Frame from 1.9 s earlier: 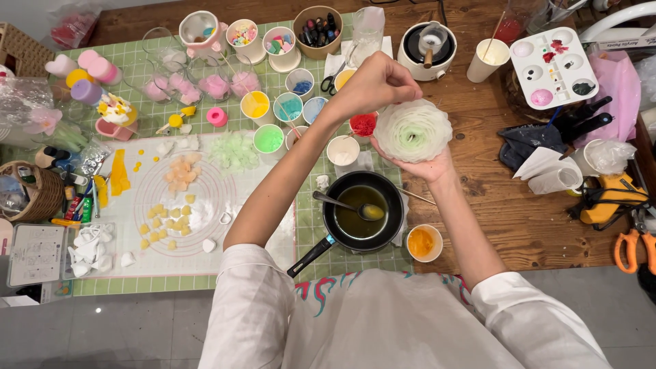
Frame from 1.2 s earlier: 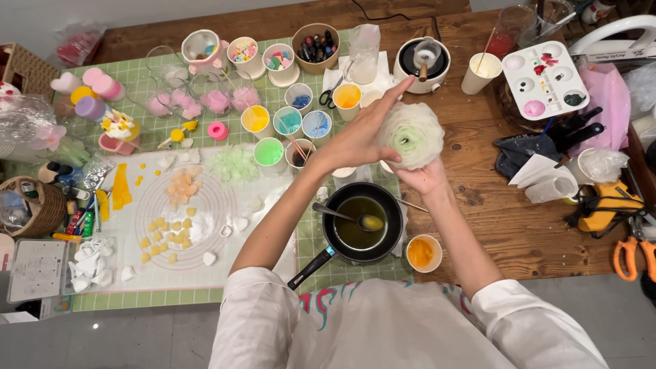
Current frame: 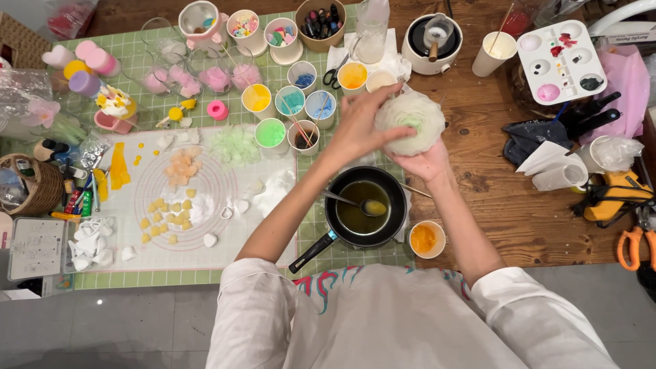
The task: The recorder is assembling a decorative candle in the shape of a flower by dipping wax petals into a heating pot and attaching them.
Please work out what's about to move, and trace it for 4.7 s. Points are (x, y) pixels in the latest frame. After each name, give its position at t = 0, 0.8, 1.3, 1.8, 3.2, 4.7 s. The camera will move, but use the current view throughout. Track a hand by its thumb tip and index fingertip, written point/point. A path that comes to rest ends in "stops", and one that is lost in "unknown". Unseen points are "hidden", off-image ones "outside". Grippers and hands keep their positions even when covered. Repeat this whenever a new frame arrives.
white and green wax flower: (410, 123) (399, 123) (392, 132) (393, 134) (389, 141) (436, 110)
left hand: (412, 138)/(399, 83) (383, 101)/(386, 85) (392, 107)/(396, 92) (393, 105)/(398, 94) (406, 128)/(416, 108) (440, 161)/(443, 93)
right hand: (427, 111)/(398, 103) (414, 116)/(386, 106) (403, 115)/(374, 114) (408, 116)/(377, 117) (398, 120)/(373, 122) (447, 115)/(423, 91)

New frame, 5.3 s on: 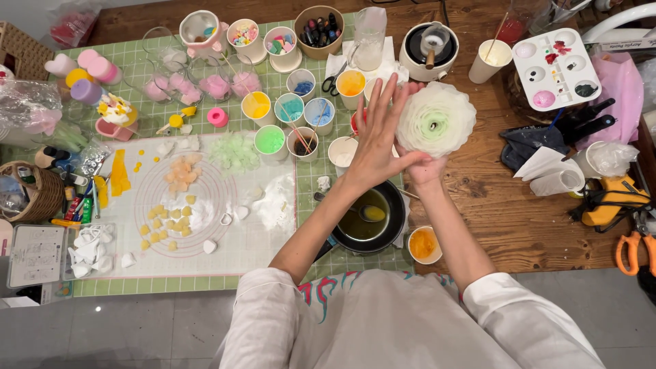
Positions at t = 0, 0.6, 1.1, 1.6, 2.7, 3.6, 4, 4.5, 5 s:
white and green wax flower: (436, 121) (427, 128) (429, 132) (413, 137) (403, 153) (431, 146) stops
translucent white wax petal: hidden hidden hidden hidden (236, 178) (409, 102) (410, 110) stops
left hand: (430, 163)/(405, 87) (400, 106)/(400, 67) (304, 109)/(303, 94) (224, 195)/(223, 199) (242, 177)/(238, 175) (398, 98)/(404, 91) (400, 107)/(404, 98) (404, 114)/(409, 108) (401, 116)/(409, 112)
right hand: (450, 114)/(420, 89) (440, 113)/(413, 100) (444, 120)/(408, 106) (419, 128)/(398, 126) (408, 137)/(382, 137) (447, 128)/(408, 120) (446, 125)/(407, 118) (446, 125)/(417, 115) (443, 124)/(412, 113)

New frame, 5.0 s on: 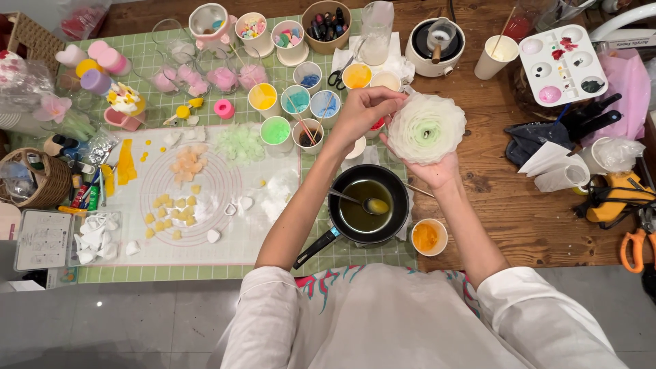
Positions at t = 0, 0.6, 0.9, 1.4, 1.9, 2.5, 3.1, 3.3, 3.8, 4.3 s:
white and green wax flower: (426, 129) (422, 133) (419, 139) (409, 144) (408, 146) (418, 154) (451, 142) (452, 132) (444, 118) (447, 108)
translucent white wax petal: (407, 95) (405, 99) (397, 99) (422, 109) (421, 114) (433, 126) (426, 51) (422, 35) (420, 26) (422, 25)
left hand: (398, 103)/(406, 99) (397, 107)/(401, 105) (390, 96)/(393, 94) (412, 105)/(417, 101) (413, 112)/(417, 107) (427, 119)/(431, 117) (421, 54)/(424, 50) (416, 30)/(416, 31) (414, 23)/(414, 20) (416, 20)/(416, 17)
right hand: (440, 111)/(410, 100) (436, 115)/(408, 105) (435, 115)/(399, 110) (423, 121)/(390, 119) (422, 119)/(387, 121) (434, 132)/(400, 130) (465, 123)/(444, 122) (464, 114)/(443, 115) (453, 101)/(438, 102) (458, 90)/(437, 92)

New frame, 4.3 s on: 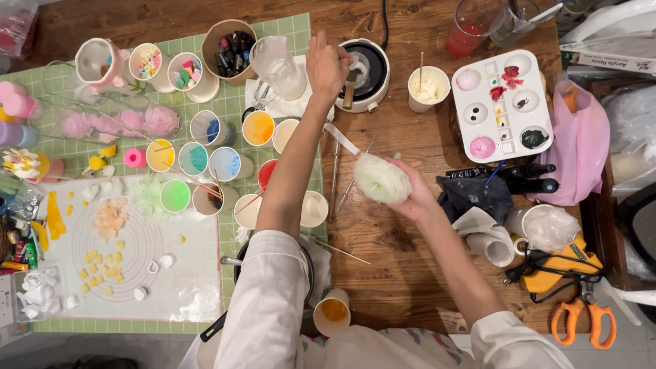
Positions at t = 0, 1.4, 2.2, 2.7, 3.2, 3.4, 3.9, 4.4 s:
white and green wax flower: (381, 179) (373, 272) (374, 263) (373, 258) (373, 257) stops
translucent white wax petal: (356, 68) (382, 287) (384, 277) (379, 265) (381, 259) (381, 257) stops
left hand: (348, 62)/(347, 58) (380, 285)/(383, 272) (380, 272)/(381, 264) (376, 262)/(375, 254) (377, 257)/(378, 249) (376, 253)/(376, 247) stops
right hand: (393, 159)/(371, 158) (390, 238)/(342, 244) (394, 232)/(347, 232) (395, 229)/(350, 228) (392, 229)/(350, 226) (392, 228)/(350, 227) (392, 228)/(354, 224) (396, 228)/(358, 221)

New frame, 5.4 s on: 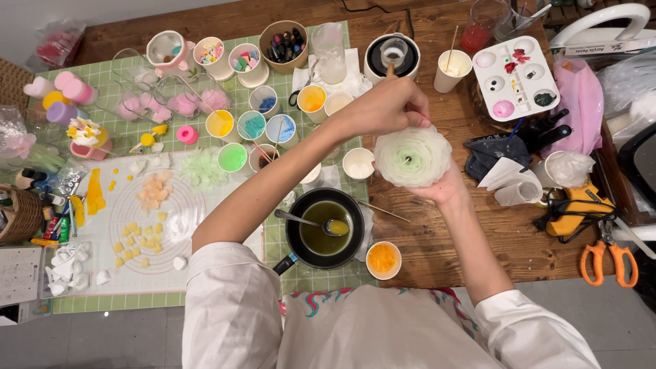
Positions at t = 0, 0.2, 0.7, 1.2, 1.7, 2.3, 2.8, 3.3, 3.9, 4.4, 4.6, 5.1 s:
white and green wax flower: (412, 156) (413, 152) (411, 148) (408, 148) (408, 148) (418, 141) (416, 143) (425, 142) stops
left hand: (425, 125)/(422, 124) (426, 119)/(423, 117) (425, 114)/(423, 111) (419, 114)/(419, 113) (422, 114)/(420, 113) (421, 104)/(425, 103) (424, 103)/(423, 105) (434, 92)/(433, 89) (429, 107)/(430, 107) (442, 110)/(442, 106) stops
right hand: (428, 129)/(396, 129) (434, 129)/(403, 125) (435, 128)/(405, 123) (430, 127)/(403, 122) (434, 125)/(404, 122) (435, 123)/(410, 116) (434, 123)/(409, 118) (443, 121)/(414, 115) (440, 125)/(410, 122) (445, 124)/(414, 121) (447, 125)/(417, 119) (449, 127)/(422, 118)

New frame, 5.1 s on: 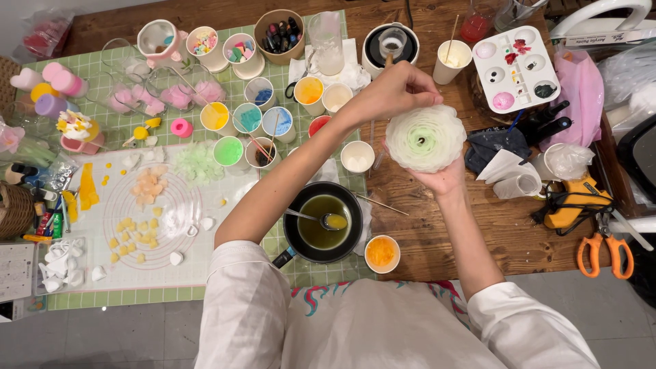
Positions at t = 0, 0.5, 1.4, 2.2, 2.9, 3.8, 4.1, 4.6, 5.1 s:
white and green wax flower: (425, 137) (425, 140) (436, 142) (420, 143) (388, 145) (390, 157) (414, 145) (427, 119) (427, 115)
translucent white wax petal: hidden hidden hidden hidden hidden (313, 81) (387, 27) (384, 27) (377, 41)
left hand: (439, 101)/(438, 101) (440, 105)/(438, 104) (305, 108)/(311, 103) (199, 209)/(197, 208) (224, 197)/(220, 193) (307, 84)/(306, 75) (383, 21)/(383, 22) (375, 21)/(377, 21) (367, 41)/(369, 37)
right hand: (448, 120)/(420, 111) (445, 120)/(417, 114) (452, 123)/(425, 118) (424, 131)/(402, 132) (391, 132)/(371, 131) (406, 133)/(383, 131) (432, 120)/(404, 121) (445, 97)/(416, 96) (445, 94)/(427, 90)

